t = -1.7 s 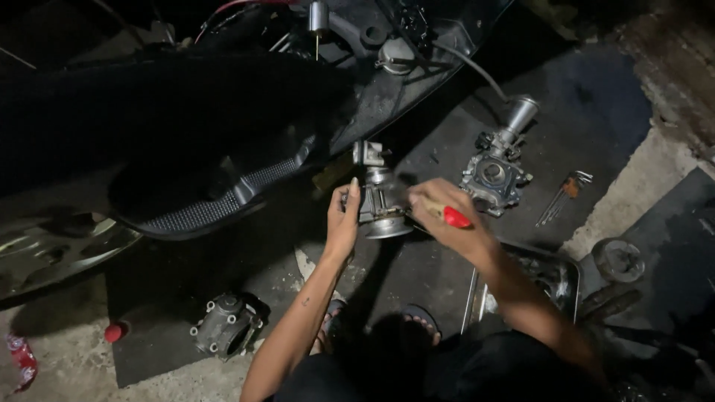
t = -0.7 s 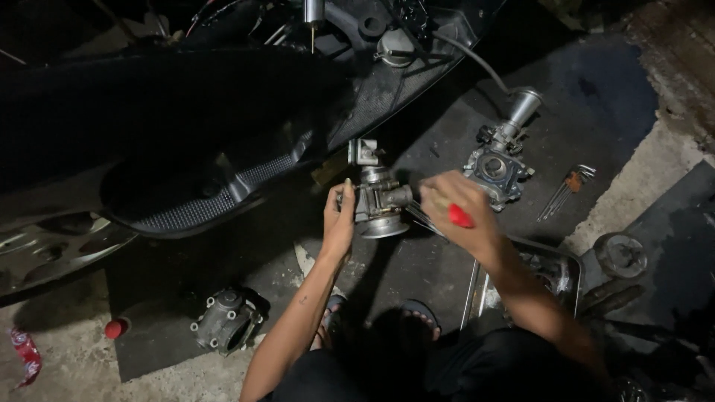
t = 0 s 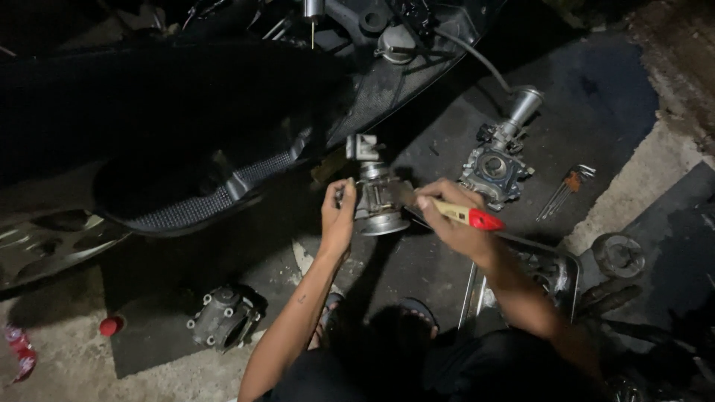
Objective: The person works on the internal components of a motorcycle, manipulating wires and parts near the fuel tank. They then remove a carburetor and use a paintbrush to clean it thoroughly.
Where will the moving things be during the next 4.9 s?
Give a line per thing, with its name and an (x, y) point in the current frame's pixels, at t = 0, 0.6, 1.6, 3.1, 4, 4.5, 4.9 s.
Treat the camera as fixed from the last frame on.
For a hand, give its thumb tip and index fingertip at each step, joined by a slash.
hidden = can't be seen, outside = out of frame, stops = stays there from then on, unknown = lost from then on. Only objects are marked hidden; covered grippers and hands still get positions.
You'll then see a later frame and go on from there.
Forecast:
left hand: (351, 184)/(354, 186) (350, 186)/(356, 191) (367, 185)/(366, 187) (398, 221)/(373, 206) (394, 216)/(371, 199) (388, 212)/(364, 195) (375, 198)/(362, 193)
right hand: (423, 202)/(420, 202) (422, 197)/(420, 198) (413, 205)/(407, 203) (419, 207)/(413, 196) (421, 212)/(414, 203) (434, 209)/(433, 191) (432, 200)/(424, 186)

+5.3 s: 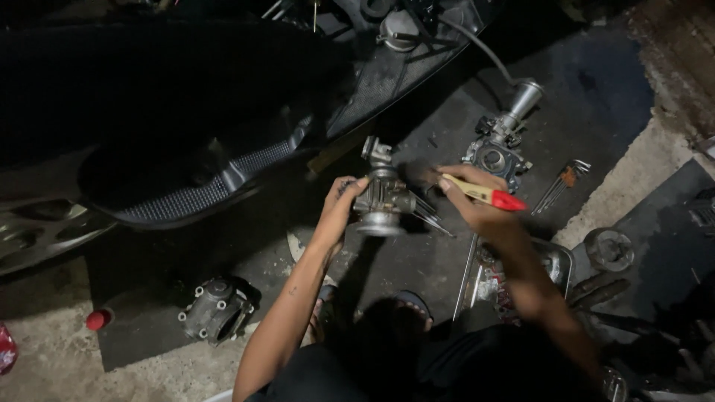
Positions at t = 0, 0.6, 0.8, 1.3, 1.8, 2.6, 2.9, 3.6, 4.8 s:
wooden paintbrush with red tip: (467, 189) (480, 184) (449, 198) (478, 193) (454, 203) (450, 200) (455, 197) (458, 198) (463, 205)
left hand: (362, 179)/(359, 183) (367, 174)/(376, 178) (375, 186)/(370, 185) (364, 182)/(366, 184) (369, 185)/(367, 184) (367, 179)/(366, 180) (371, 180)/(368, 180) (388, 204)/(361, 176) (394, 210)/(367, 172)
right hand: (440, 191)/(434, 177) (450, 177)/(445, 164) (428, 195)/(422, 188) (453, 186)/(448, 181) (428, 193)/(423, 190) (426, 193)/(421, 188) (432, 188)/(428, 183) (433, 195)/(426, 186) (438, 197)/(431, 191)

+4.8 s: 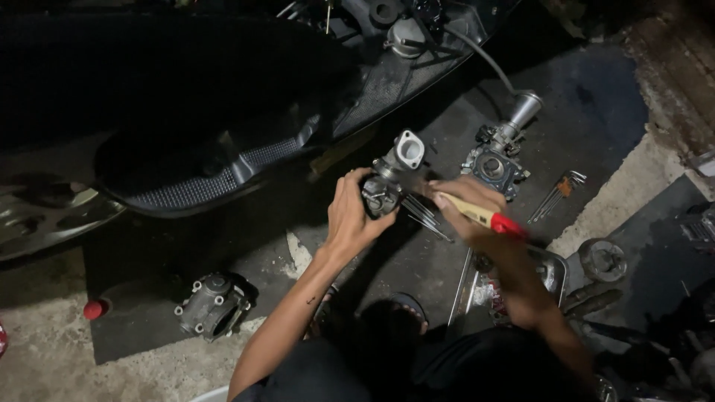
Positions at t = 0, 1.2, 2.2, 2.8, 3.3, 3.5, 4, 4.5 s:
silver carburetor with yellow star knob: (385, 188) (388, 188) (393, 190) (400, 187) (410, 196) (413, 186) (415, 162) (404, 109)
wooden paintbrush with red tip: (464, 208) (450, 206) (447, 205) (471, 177) (455, 169) (472, 169) (487, 149) (498, 126)
left hand: (396, 211)/(370, 172) (386, 214)/(373, 185) (393, 217)/(375, 196) (395, 218)/(383, 198) (403, 228)/(394, 212) (407, 217)/(397, 192) (404, 189)/(396, 147) (381, 151)/(363, 148)
right hand: (439, 199)/(432, 192) (431, 201)/(423, 194) (423, 202)/(414, 195) (444, 171)/(445, 147) (427, 179)/(430, 154) (442, 172)/(446, 142) (455, 158)/(465, 114) (462, 118)/(485, 71)

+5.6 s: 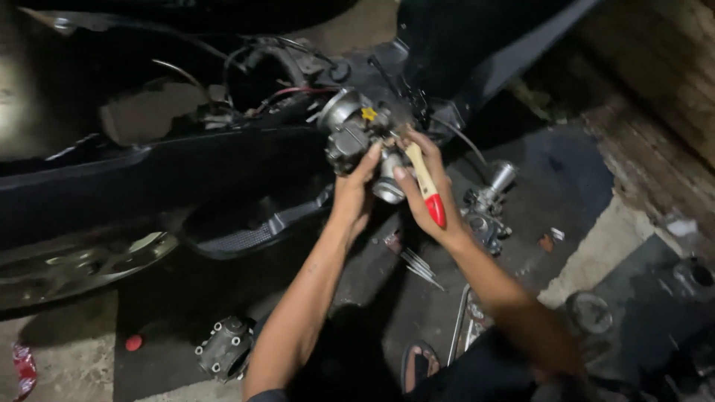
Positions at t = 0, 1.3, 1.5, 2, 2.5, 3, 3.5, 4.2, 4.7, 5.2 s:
silver carburetor with yellow star knob: (360, 140) (305, 197) (305, 213) (312, 244) (211, 328) (154, 347) (160, 328) (147, 353) (203, 321) (213, 309)
wooden paintbrush with red tip: (419, 168) (399, 116) (398, 124) (424, 130) (309, 207) (204, 271) (183, 262) (258, 272) (287, 274) (256, 304)
left hand: (383, 142)/(374, 131) (340, 209)/(290, 171) (344, 228)/(272, 184) (349, 263)/(279, 213) (260, 327)/(233, 292) (192, 356)/(173, 325) (196, 330)/(170, 308) (196, 357)/(166, 323) (238, 328)/(185, 297) (241, 316)/(204, 296)
right hand: (400, 167)/(414, 129) (401, 111)/(380, 102) (405, 118)/(382, 110) (421, 124)/(397, 115) (271, 219)/(254, 197) (158, 293)/(157, 271) (128, 284)/(131, 261) (219, 285)/(211, 258) (257, 285)/(250, 267) (220, 315)/(210, 305)

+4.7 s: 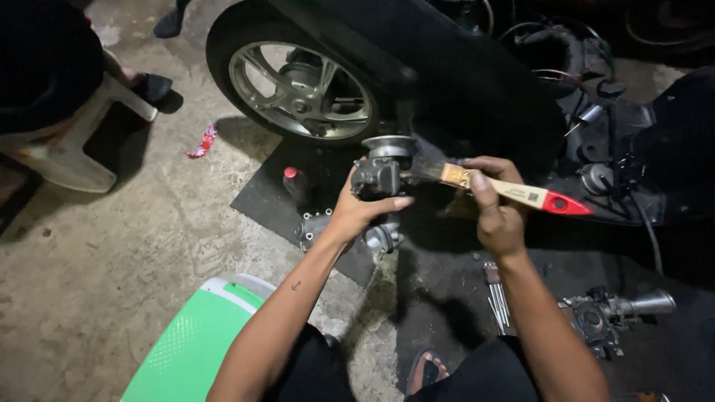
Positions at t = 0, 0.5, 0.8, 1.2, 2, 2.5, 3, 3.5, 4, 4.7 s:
silver carburetor with yellow star knob: (383, 182) (387, 182) (381, 181) (370, 176) (355, 176) (353, 172) (346, 160) (353, 160) (352, 165) (351, 167)
wooden paintbrush with red tip: (498, 186) (456, 190) (433, 201) (446, 182) (455, 150) (468, 154) (463, 142) (437, 143) (457, 145) (434, 149)
left hand: (407, 203)/(380, 159) (405, 200)/(383, 170) (409, 198)/(385, 168) (390, 194)/(364, 162) (377, 202)/(346, 141) (352, 179)/(363, 171) (332, 164)/(358, 159) (354, 159)/(352, 152) (340, 164)/(344, 157) (346, 157)/(355, 161)
right hand: (476, 175)/(469, 164) (427, 177)/(422, 167) (409, 188)/(402, 176) (427, 168)/(420, 157) (422, 147)/(416, 135) (433, 150)/(424, 139) (433, 130)/(425, 122) (417, 139)/(417, 126) (427, 133)/(425, 126) (403, 143)/(398, 135)

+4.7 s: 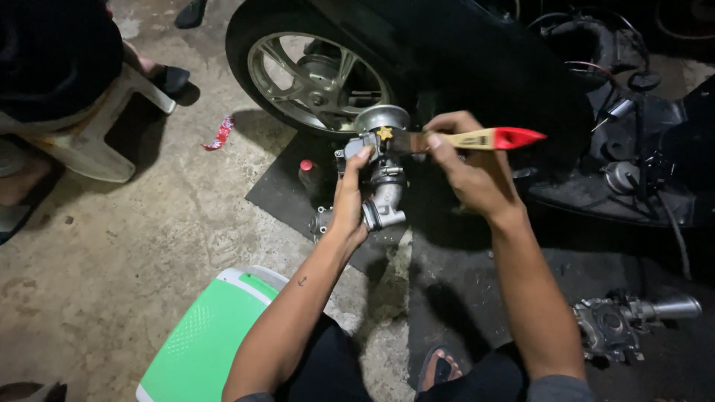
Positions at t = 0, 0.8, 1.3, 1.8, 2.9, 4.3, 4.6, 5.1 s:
wooden paintbrush with red tip: (464, 141) (504, 132) (496, 126) (493, 129) (484, 134) (547, 132) (534, 139) (515, 141)
left hand: (370, 148)/(378, 153) (383, 151)/(363, 147) (383, 152)/(365, 148) (378, 150)/(362, 150) (386, 153)/(365, 149) (397, 169)/(354, 128) (378, 161)/(379, 154) (370, 158)/(384, 155)
right hand: (431, 134)/(426, 125) (470, 119)/(465, 116) (464, 116)/(462, 113) (463, 118)/(461, 114) (454, 122)/(451, 119) (508, 120)/(503, 111) (491, 126)/(490, 114) (475, 127)/(473, 118)

